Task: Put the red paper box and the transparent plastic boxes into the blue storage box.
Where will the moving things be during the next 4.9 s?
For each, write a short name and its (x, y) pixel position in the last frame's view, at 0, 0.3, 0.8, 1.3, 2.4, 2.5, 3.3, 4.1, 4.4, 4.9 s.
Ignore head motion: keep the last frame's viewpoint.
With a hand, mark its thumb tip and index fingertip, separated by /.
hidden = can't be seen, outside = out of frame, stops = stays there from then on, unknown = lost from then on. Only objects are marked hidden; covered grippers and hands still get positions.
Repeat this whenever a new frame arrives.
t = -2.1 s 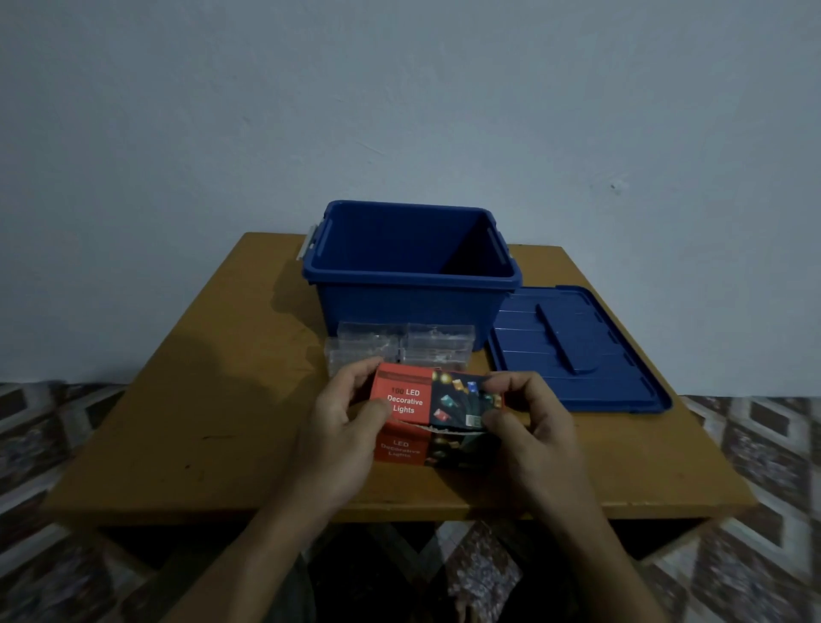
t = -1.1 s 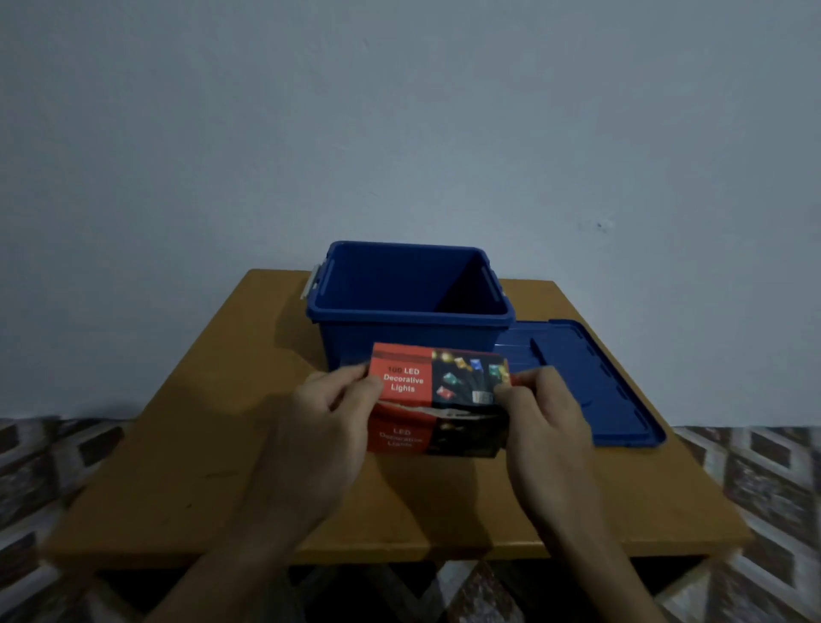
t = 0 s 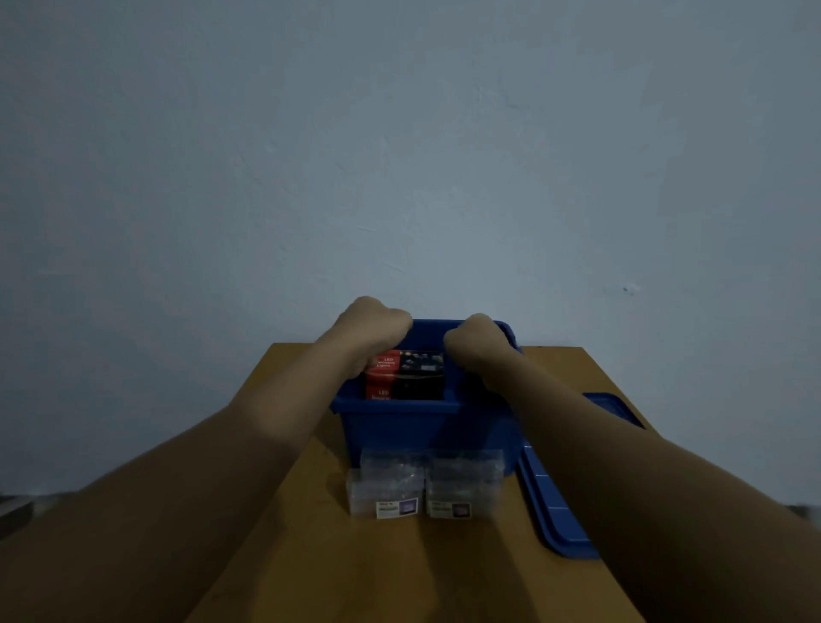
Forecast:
stack of transparent plastic boxes: (387, 486) (387, 486) (387, 486) (387, 486) (387, 502) (389, 502) (390, 497) (381, 499) (401, 541) (486, 531)
left hand: (401, 324)/(396, 334) (391, 311)/(401, 304) (450, 502)/(455, 467) (464, 535)/(467, 506) (359, 490)/(363, 472) (365, 492)/(376, 474) (371, 515)/(390, 469) (362, 517)/(383, 467) (383, 552)/(404, 499) (468, 541)/(462, 466)
right hand: (460, 342)/(460, 348) (494, 322)/(476, 314) (494, 496)/(485, 467) (503, 510)/(504, 502) (403, 521)/(421, 480) (406, 526)/(419, 486) (391, 532)/(420, 469) (380, 538)/(403, 466) (412, 575)/(417, 510) (483, 562)/(502, 490)

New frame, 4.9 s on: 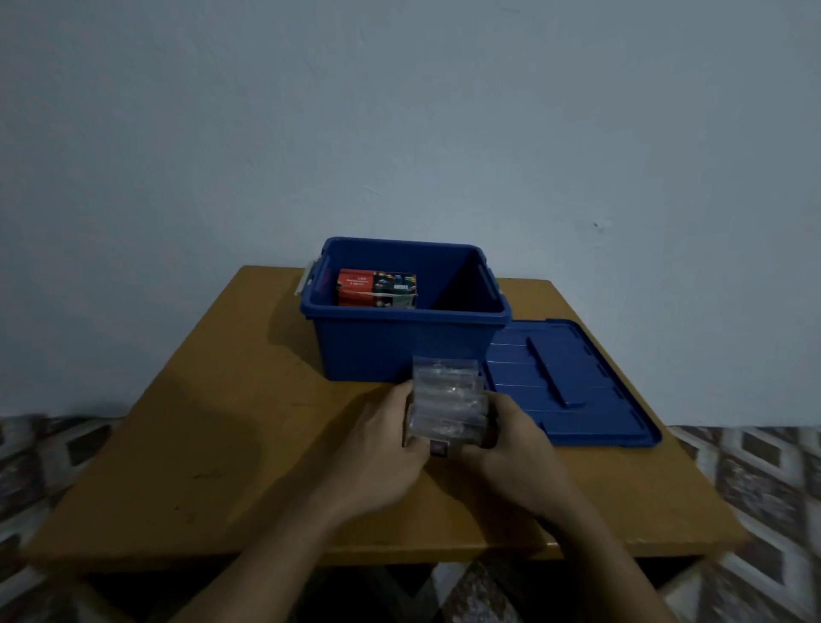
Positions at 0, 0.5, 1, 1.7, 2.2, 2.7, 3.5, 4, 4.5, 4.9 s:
stack of transparent plastic boxes: (446, 421) (442, 418) (435, 428) (421, 402) (394, 409) (394, 409) (384, 224) (380, 265) (373, 289) (377, 289)
stack of transparent plastic boxes: (446, 376) (443, 375) (433, 384) (420, 436) (393, 458) (393, 460) (394, 286) (382, 295) hidden hidden
left hand: (431, 431)/(429, 370) (433, 436)/(423, 357) (411, 444)/(412, 368) (401, 398)/(402, 433) (376, 383)/(375, 415) (377, 381)/(380, 409) (381, 213)/(382, 258) (361, 277)/(371, 295) (362, 288)/(350, 275) (363, 293)/(353, 293)
right hand: (443, 447)/(464, 390) (427, 441)/(444, 376) (442, 453)/(438, 388) (438, 408)/(430, 426) (415, 378)/(414, 419) (409, 374)/(406, 415) (417, 213)/(410, 259) (390, 263)/(391, 291) (384, 291)/(399, 297) (387, 282)/(407, 289)

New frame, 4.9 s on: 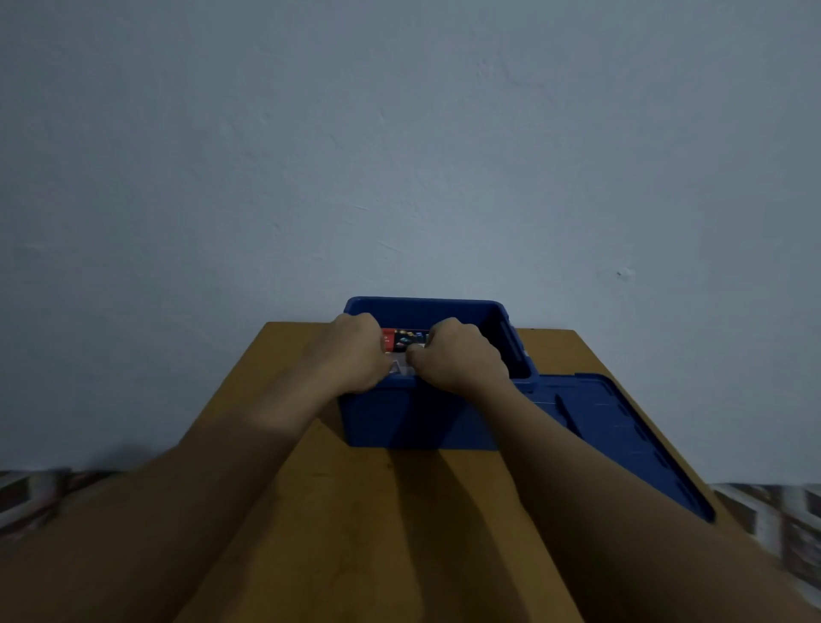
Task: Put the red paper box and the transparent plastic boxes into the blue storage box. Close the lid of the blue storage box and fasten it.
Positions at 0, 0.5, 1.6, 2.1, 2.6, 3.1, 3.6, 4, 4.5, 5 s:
stack of transparent plastic boxes: (400, 365) (403, 516) (403, 516) (403, 516) (403, 516) (403, 516) (403, 516) (403, 516) (403, 516) hidden
blue storage box: (430, 383) (430, 383) (428, 415) (423, 494) (422, 520) stops
blue storage box lid: (600, 432) (600, 432) (600, 432) (600, 432) (600, 432) (600, 432) (600, 432) (619, 444) (656, 422) (606, 246)
left hand: (385, 357)/(375, 355) (380, 321)/(373, 316) (396, 368)/(376, 352) (391, 427)/(370, 401) (390, 448)/(370, 436) (401, 424)/(385, 413) (748, 426)/(719, 425) (647, 523)/(586, 458) (698, 466)/(625, 441) (547, 186)/(586, 212)
right hand: (409, 346)/(429, 351) (467, 318)/(466, 319) (492, 379)/(503, 356) (506, 437)/(521, 387) (508, 456)/(524, 395) (538, 426)/(526, 396) (723, 489)/(703, 490) (711, 503)/(725, 514) (737, 441)/(724, 450) (739, 273)/(694, 254)

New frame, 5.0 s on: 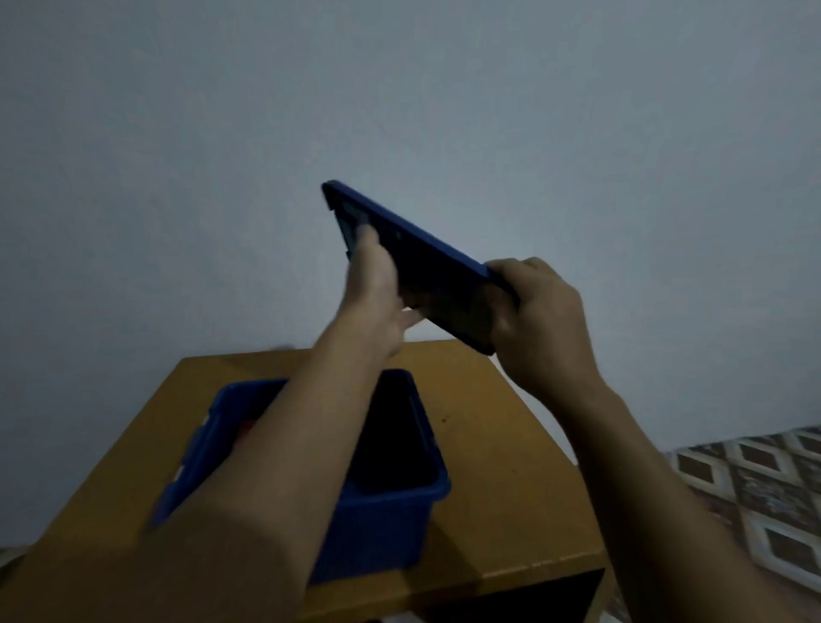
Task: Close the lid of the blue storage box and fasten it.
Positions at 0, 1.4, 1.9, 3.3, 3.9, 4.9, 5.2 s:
blue storage box: (359, 486) (359, 486) (359, 486) (359, 486) (359, 486) (300, 525) (306, 463)
blue storage box lid: (417, 266) (290, 447) (307, 443) (313, 443) (313, 443) (311, 426) (316, 385)
left hand: (378, 226)/(416, 242) (209, 427)/(224, 435) (293, 428)/(279, 386) (200, 420)/(213, 432) (210, 428)/(216, 447) (291, 425)/(281, 389) (294, 383)/(289, 363)
right hand: (498, 278)/(478, 268) (367, 453)/(363, 446) (322, 431)/(333, 391) (418, 413)/(409, 431) (402, 409)/(409, 437) (331, 426)/(345, 393) (336, 384)/(346, 375)

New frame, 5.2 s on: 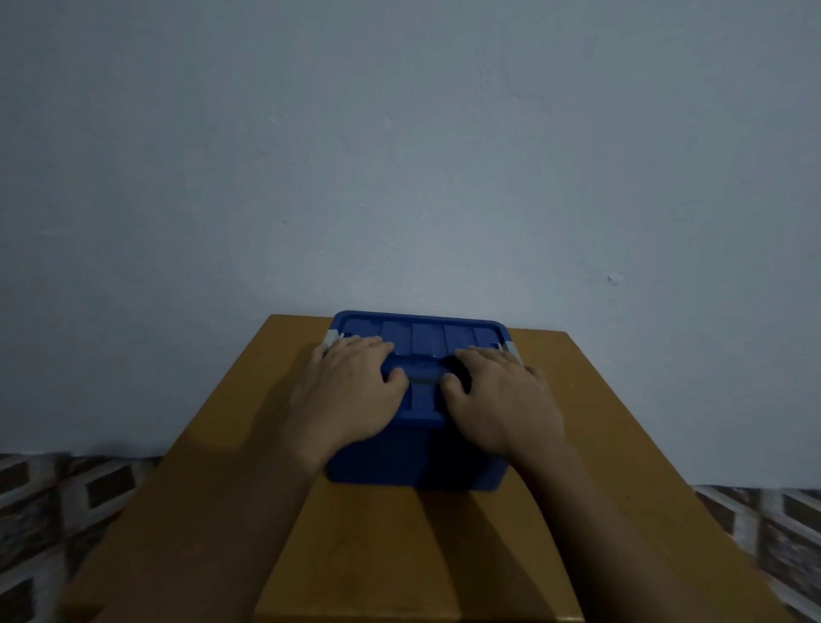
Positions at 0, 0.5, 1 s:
blue storage box: (416, 455) (416, 384) (416, 373)
blue storage box lid: (421, 367) (419, 318) (420, 312)
left hand: (401, 364)/(393, 339) (397, 314)/(391, 305) (397, 307)/(390, 295)
right hand: (448, 371)/(453, 361) (447, 322)/(451, 335) (451, 313)/(454, 329)

